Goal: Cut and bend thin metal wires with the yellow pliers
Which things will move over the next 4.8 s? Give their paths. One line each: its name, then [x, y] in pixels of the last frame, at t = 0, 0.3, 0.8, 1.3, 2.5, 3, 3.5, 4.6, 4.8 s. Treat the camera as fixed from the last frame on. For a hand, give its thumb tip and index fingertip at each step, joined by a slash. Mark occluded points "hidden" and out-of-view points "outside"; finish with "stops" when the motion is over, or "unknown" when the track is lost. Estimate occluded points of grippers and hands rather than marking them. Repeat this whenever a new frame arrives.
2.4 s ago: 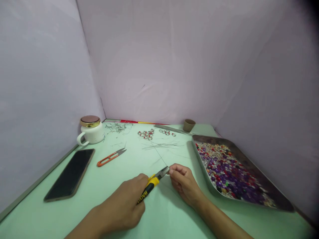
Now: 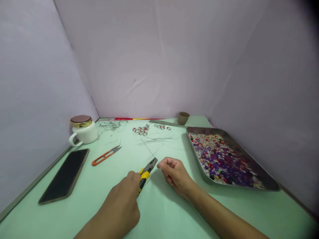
yellow and black pliers: [145, 175] [146, 176] [144, 180] [145, 180] [148, 183] [144, 176] [143, 173] [143, 176] [144, 178]
thin metal wire: [155, 158] [156, 157] [158, 161] [159, 162] [163, 160] [157, 158] [157, 156] [157, 159] [159, 160]
left hand: [130, 200]/[139, 191] [132, 199]/[139, 193] [132, 209]/[140, 200] [138, 205]/[144, 196] [145, 212]/[141, 196] [131, 197]/[138, 193] [137, 198]/[144, 188] [136, 201]/[144, 195] [142, 204]/[138, 192]

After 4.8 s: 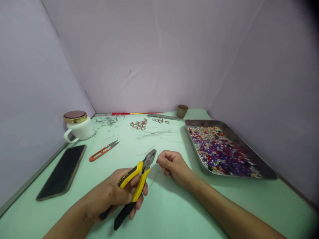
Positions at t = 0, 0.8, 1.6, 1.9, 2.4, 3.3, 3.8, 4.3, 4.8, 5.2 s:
yellow and black pliers: [140, 173] [137, 168] [134, 162] [136, 171] [134, 164] [134, 167] [134, 163] [136, 170] [131, 160] [135, 171]
left hand: [138, 198]/[134, 187] [132, 194]/[139, 184] [120, 182]/[130, 175] [132, 194]/[131, 183] [121, 183]/[129, 178] [130, 189]/[133, 180] [123, 181]/[131, 176] [131, 192]/[132, 181] [118, 178]/[128, 173] [127, 195]/[128, 181]

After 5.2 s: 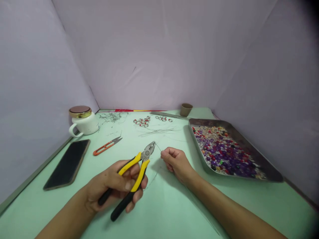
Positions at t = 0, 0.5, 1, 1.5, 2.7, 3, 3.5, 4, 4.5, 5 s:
yellow and black pliers: [139, 166] [135, 158] [137, 166] [135, 157] [134, 156] [134, 155] [132, 162] [133, 156] [134, 162] [135, 156]
thin metal wire: [159, 147] [154, 149] [158, 148] [154, 149] [154, 147] [154, 147] [155, 146] [153, 149] [157, 146] [152, 150]
left hand: [131, 188]/[131, 175] [120, 175]/[130, 170] [127, 189]/[129, 176] [121, 174]/[129, 170] [125, 171]/[130, 169] [122, 171]/[130, 167] [129, 176]/[128, 170] [120, 173]/[128, 168] [125, 178]/[128, 171] [121, 174]/[129, 169]

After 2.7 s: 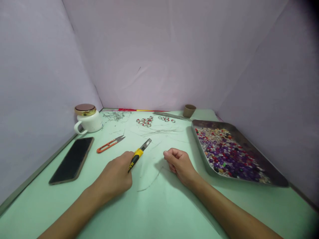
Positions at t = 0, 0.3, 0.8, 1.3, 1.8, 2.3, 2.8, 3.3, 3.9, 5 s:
yellow and black pliers: [138, 155] [137, 154] [137, 161] [136, 155] [138, 161] [138, 155] [138, 157] [136, 154] [141, 160] [146, 169]
thin metal wire: [157, 147] [157, 147] [159, 145] [156, 149] [160, 146] [155, 149] [159, 145] [154, 148] [155, 148] [162, 156]
left hand: [128, 169]/[133, 167] [125, 169]/[133, 166] [133, 174]/[132, 168] [123, 171]/[131, 166] [129, 175]/[132, 169] [124, 172]/[132, 167] [132, 172]/[133, 167] [127, 169]/[133, 167] [128, 176]/[135, 174] [144, 189]/[140, 179]
right hand: [164, 152]/[169, 160] [163, 152]/[168, 160] [164, 152]/[168, 161] [163, 153]/[168, 161] [164, 152]/[168, 161] [162, 153]/[167, 163] [162, 153]/[167, 162] [160, 154]/[166, 164] [161, 153]/[160, 158] [164, 156]/[165, 163]

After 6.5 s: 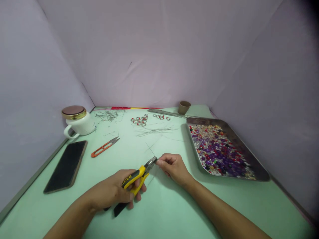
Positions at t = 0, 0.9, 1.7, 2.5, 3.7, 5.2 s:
left hand: [133, 200]/[136, 189] [135, 197]/[141, 190] [139, 190]/[137, 191] [135, 192]/[137, 189] [134, 196]/[137, 191] [126, 187]/[138, 170]
right hand: [156, 161]/[158, 167] [156, 160]/[158, 167] [157, 162]/[158, 167] [158, 158]/[158, 167] [170, 145]/[167, 146] [159, 159]/[156, 165]

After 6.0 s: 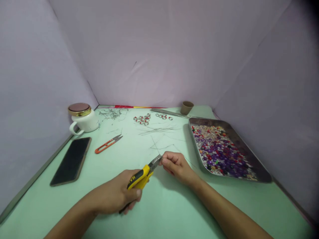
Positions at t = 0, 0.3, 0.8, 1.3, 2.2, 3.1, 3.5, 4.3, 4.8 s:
left hand: [143, 193]/[143, 191] [146, 190]/[145, 188] [131, 182]/[141, 166] [134, 184]/[140, 169] stops

